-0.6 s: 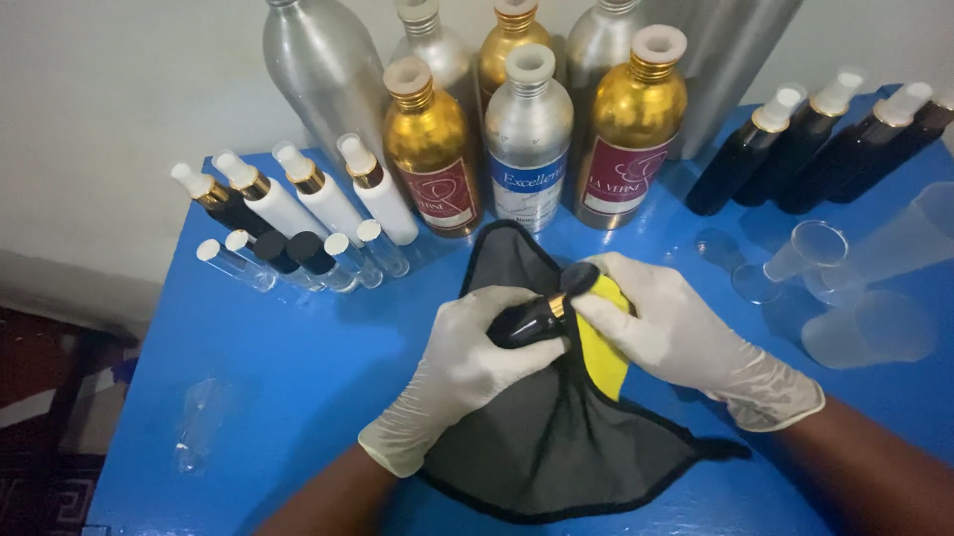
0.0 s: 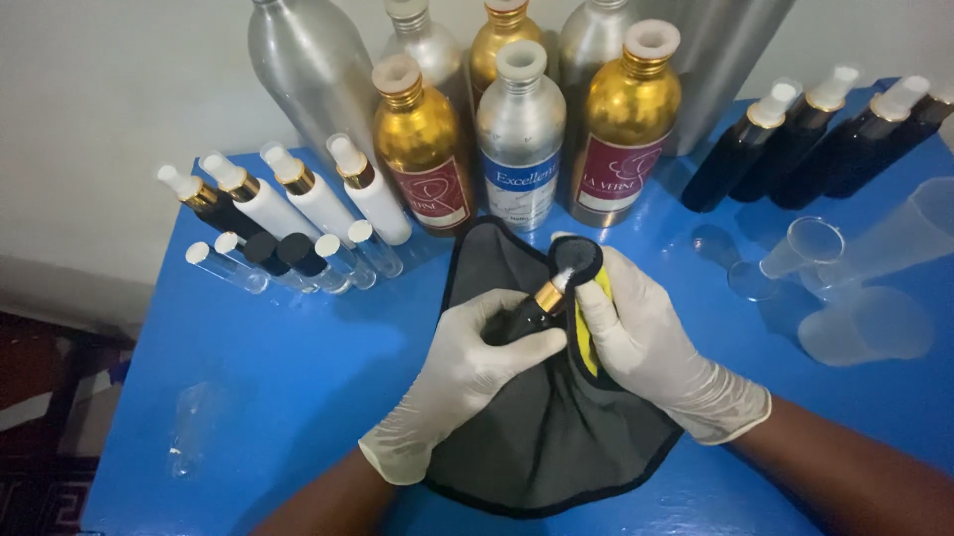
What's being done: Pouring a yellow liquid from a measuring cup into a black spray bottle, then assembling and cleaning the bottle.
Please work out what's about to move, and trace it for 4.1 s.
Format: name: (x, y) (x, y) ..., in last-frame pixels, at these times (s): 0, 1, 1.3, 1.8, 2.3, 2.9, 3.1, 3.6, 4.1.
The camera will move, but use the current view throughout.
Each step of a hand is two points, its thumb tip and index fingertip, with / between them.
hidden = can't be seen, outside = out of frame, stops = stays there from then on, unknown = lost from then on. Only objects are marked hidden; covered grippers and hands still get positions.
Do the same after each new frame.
black spray bottle with gold collar: (529, 314) (529, 347) (529, 349) (528, 334) (529, 330) (524, 335) (528, 332) (524, 343) (533, 315)
left hand: (557, 344)/(556, 317) (548, 377)/(548, 334) (559, 384)/(547, 334) (548, 369)/(544, 332) (560, 361)/(543, 315) (561, 362)/(537, 314) (557, 362)/(540, 316) (549, 373)/(535, 321) (561, 345)/(535, 306)
right hand: (580, 281)/(570, 262) (547, 324)/(572, 315) (545, 326)/(576, 314) (565, 306)/(574, 297) (576, 303)/(579, 283) (577, 293)/(579, 278) (569, 296)/(573, 282) (562, 329)/(564, 303) (596, 273)/(607, 280)

